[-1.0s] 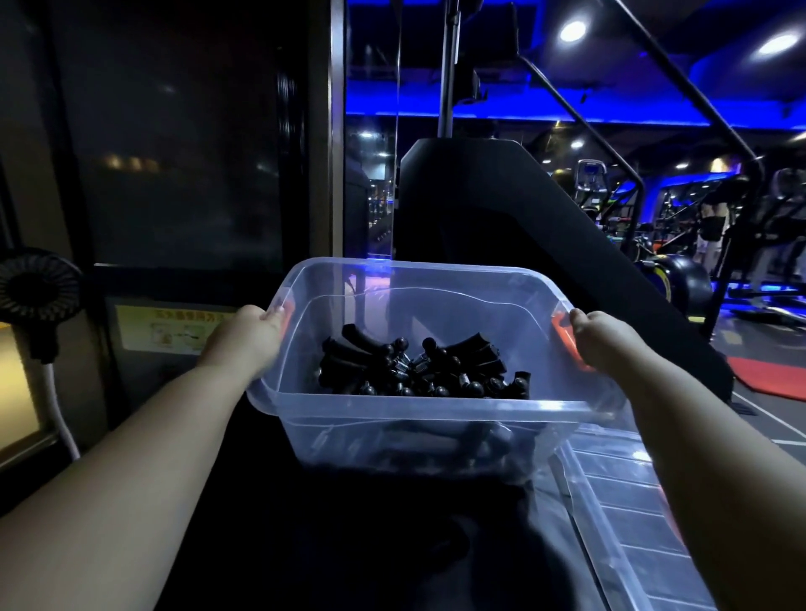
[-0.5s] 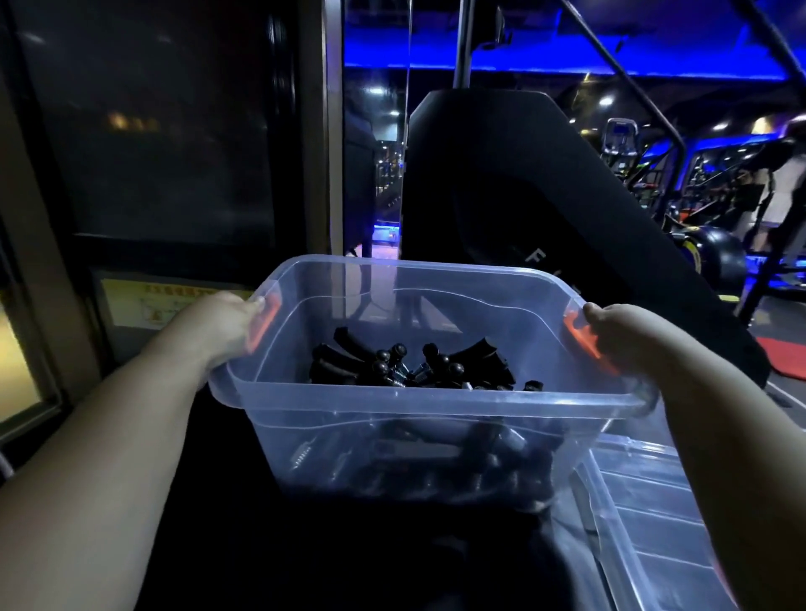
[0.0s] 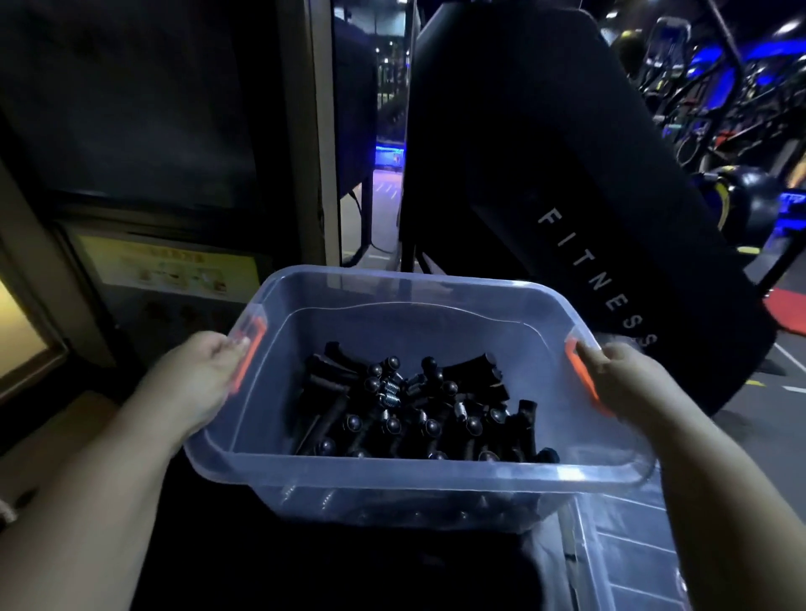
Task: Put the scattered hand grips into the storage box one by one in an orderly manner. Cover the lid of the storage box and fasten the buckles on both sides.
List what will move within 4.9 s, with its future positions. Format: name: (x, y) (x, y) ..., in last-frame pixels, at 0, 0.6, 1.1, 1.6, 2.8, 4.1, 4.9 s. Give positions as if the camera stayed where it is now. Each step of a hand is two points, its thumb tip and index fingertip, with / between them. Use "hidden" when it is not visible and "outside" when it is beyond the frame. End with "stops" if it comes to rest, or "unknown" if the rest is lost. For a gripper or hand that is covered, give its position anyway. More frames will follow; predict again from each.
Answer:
clear plastic lid with orange handle: (655, 561) (655, 561) (655, 561) (655, 561) outside (490, 210) (414, 338)
left hand: (249, 330)/(242, 366) (248, 325)/(237, 361) (295, 339)/(280, 325) (741, 459)/(711, 469) (675, 580)/(604, 541) (409, 158)/(383, 197) (249, 367)/(198, 405)
right hand: (576, 340)/(589, 380) (577, 326)/(592, 368) (589, 365)/(602, 380) (735, 479)/(744, 462) outside (662, 293)/(690, 337) (591, 325)/(604, 316)

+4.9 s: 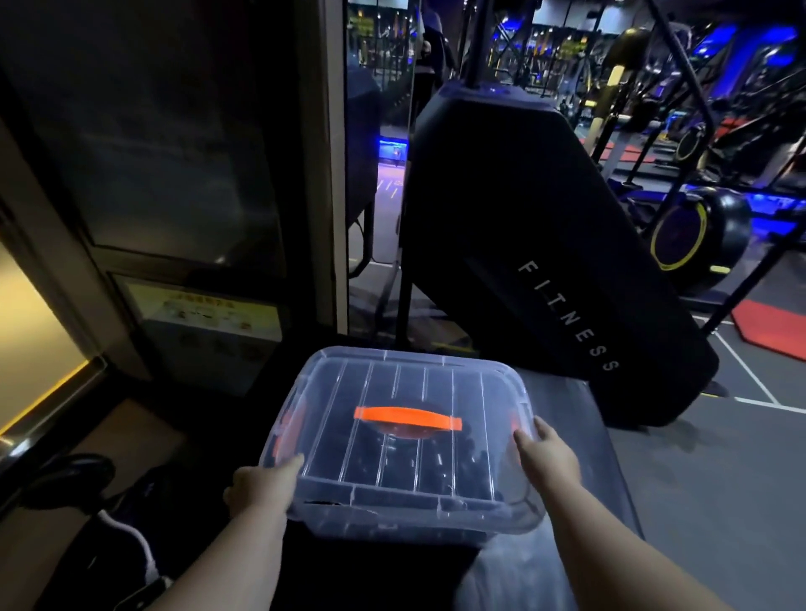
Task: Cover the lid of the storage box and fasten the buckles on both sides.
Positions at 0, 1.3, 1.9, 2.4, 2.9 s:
left hand: (302, 456)/(268, 476) (303, 422)/(292, 448) (295, 426)/(282, 441) (302, 425)/(282, 441) (300, 420)/(286, 439)
right hand: (520, 431)/(534, 416) (517, 440)/(535, 432) (518, 440)/(536, 443) (520, 440)/(533, 445) (522, 438)/(529, 443)

